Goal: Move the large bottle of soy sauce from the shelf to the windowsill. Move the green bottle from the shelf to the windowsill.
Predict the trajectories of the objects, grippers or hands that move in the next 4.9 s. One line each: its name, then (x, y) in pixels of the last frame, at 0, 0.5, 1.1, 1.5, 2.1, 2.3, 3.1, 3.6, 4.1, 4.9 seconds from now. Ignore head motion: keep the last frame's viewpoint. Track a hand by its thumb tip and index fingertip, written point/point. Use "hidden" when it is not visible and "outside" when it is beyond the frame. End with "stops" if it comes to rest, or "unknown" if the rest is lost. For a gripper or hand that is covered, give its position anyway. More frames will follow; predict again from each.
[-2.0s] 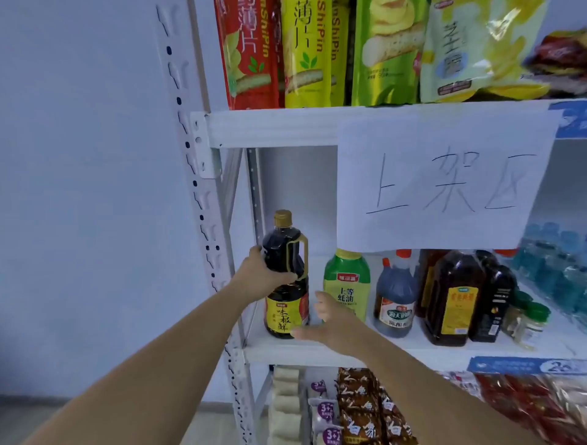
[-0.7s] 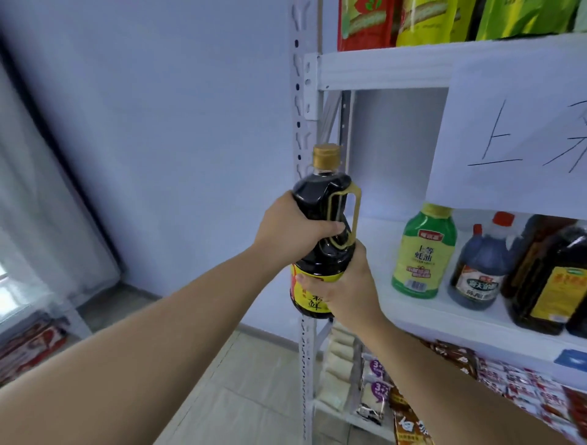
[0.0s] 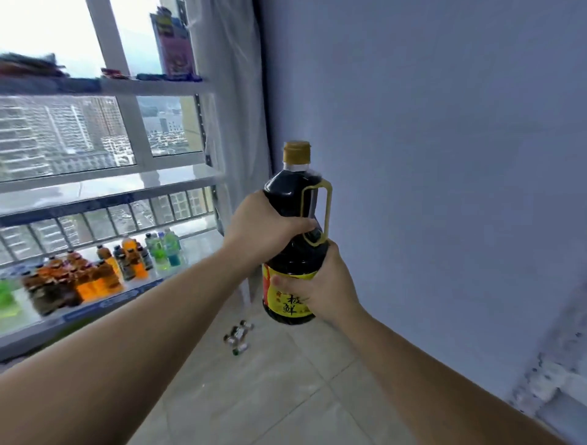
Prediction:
large dark soy sauce bottle: (293, 235) (184, 185) (130, 165) (124, 159) (100, 160) (91, 161) stops
left hand: (317, 221)/(297, 211) (197, 171)/(182, 168) (139, 153)/(126, 153) (129, 149)/(119, 149) (105, 151)/(95, 151) (96, 153)/(86, 153) (89, 152)/(80, 154) (97, 162)/(94, 162) (142, 179)/(140, 178) (216, 208)/(218, 204)
right hand: (270, 280)/(306, 242) (173, 215)/(194, 191) (123, 185)/(141, 173) (120, 174)/(131, 166) (96, 171)/(107, 165) (86, 172)/(98, 166) (89, 174)/(103, 168) (116, 172)/(125, 173) (152, 183)/(161, 181) (227, 208)/(243, 202)

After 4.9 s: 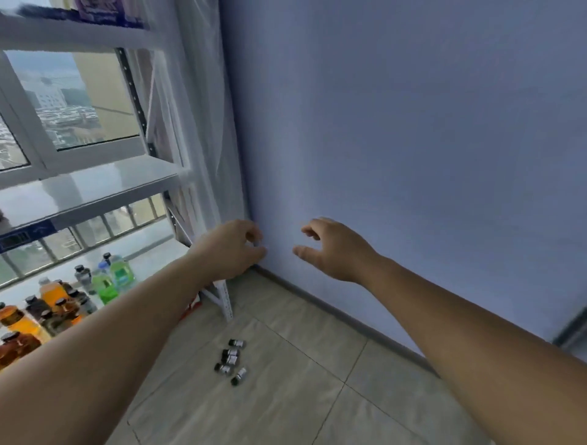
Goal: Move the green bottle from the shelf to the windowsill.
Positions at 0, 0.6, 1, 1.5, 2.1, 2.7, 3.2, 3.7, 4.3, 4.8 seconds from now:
green oyster sauce bottle: hidden outside outside outside outside outside outside (464, 307) (234, 242) (146, 187)
left hand: (266, 247)/(261, 237) outside outside outside outside outside outside (526, 308)/(488, 261) (249, 230)/(230, 204) (153, 170)/(138, 153)
right hand: (293, 245)/(303, 227) outside outside outside outside outside outside (471, 358)/(437, 289) (231, 272)/(233, 235) (145, 206)/(147, 184)

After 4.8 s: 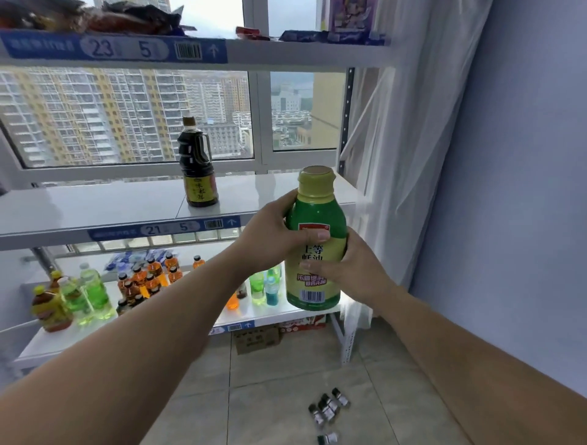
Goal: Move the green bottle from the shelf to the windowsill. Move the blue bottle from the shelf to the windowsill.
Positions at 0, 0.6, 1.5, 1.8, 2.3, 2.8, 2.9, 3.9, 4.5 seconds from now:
green oyster sauce bottle: (315, 240) (253, 183) (240, 171) stops
left hand: (329, 230)/(322, 201) (255, 169)/(252, 152) (240, 160)/(237, 146) (236, 160)/(232, 147) (236, 160)/(230, 148) (228, 176)/(218, 162) (228, 182)/(218, 171) (278, 247)/(275, 239) (298, 412)/(300, 388)
right hand: (303, 266)/(318, 232) (243, 195)/(256, 182) (232, 178)/(243, 166) (228, 177)/(239, 166) (226, 179)/(238, 171) (239, 191)/(251, 185) (244, 195)/(253, 188) (298, 249)/(308, 240) outside/(380, 433)

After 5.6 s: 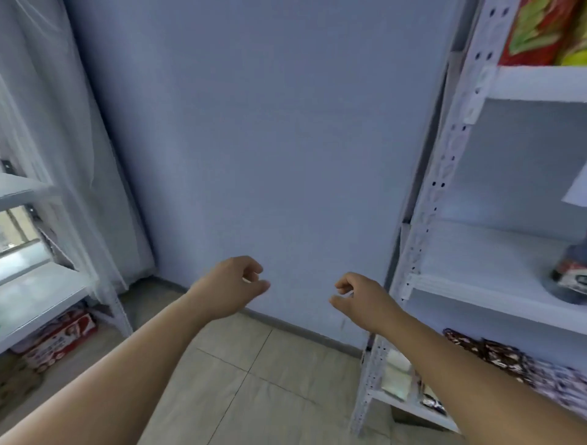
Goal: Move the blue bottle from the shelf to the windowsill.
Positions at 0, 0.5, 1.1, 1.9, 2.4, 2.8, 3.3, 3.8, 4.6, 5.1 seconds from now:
blue vinegar bottle with red cap: (572, 271) (572, 271) (572, 271) (559, 265) (485, 246) (340, 228) (172, 206) (63, 172) outside outside
left hand: (268, 280)/(262, 269) (446, 284)/(437, 276) (585, 279)/(554, 264) outside/(567, 250) (520, 251)/(484, 227) (357, 234)/(332, 212) (186, 214)/(167, 196) (86, 183)/(56, 171) outside outside
right hand: (330, 296)/(336, 288) (497, 305)/(500, 298) outside (560, 278)/(567, 261) (493, 269)/(490, 244) (338, 257)/(341, 225) (171, 233)/(177, 204) (68, 200)/(72, 176) outside outside

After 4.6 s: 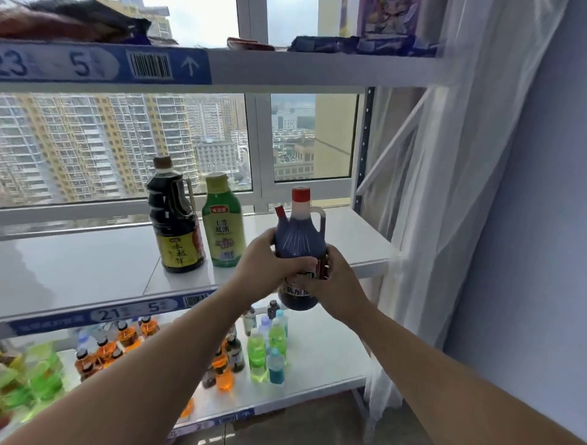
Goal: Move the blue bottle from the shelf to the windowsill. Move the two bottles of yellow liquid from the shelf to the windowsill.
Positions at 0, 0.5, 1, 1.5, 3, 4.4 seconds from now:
blue vinegar bottle with red cap: (300, 250) (277, 217) (274, 216) (269, 217) (320, 265) hidden
left hand: (315, 264)/(296, 237) (290, 231)/(275, 213) (283, 233)/(268, 212) (279, 231)/(260, 209) (492, 426)/(475, 413) unknown
right hand: (291, 283)/(308, 251) (272, 245)/(282, 226) (268, 245)/(276, 227) (263, 247)/(272, 226) outside/(521, 413) unknown

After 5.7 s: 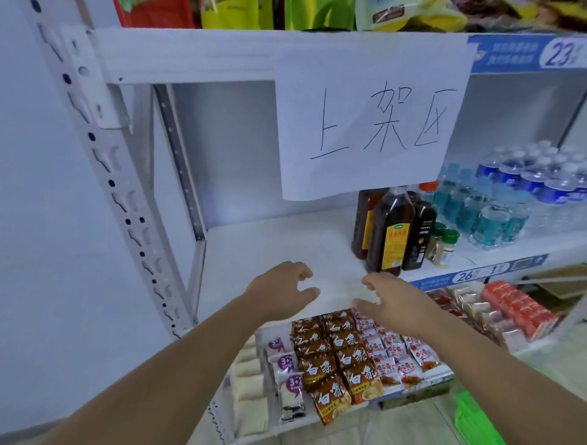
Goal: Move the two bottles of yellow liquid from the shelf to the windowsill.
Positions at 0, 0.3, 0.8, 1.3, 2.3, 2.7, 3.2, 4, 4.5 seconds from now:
amber cooking wine bottle with yellow label: (390, 231) (390, 231) (392, 232) (346, 238) (311, 268) (204, 327) outside hidden hidden
amber cooking wine bottle with yellow label: (366, 223) (366, 223) (366, 223) (366, 223) (322, 244) (254, 283) outside outside hidden
left hand: (320, 287)/(311, 273) (347, 248)/(336, 242) (404, 226)/(385, 203) (352, 233)/(339, 210) (315, 262)/(300, 236) (207, 323)/(186, 290) outside unknown
right hand: (350, 298)/(359, 276) (385, 282)/(392, 264) (394, 262)/(390, 248) (382, 223)/(379, 216) (324, 256)/(323, 243) (261, 309)/(256, 283) outside outside unknown

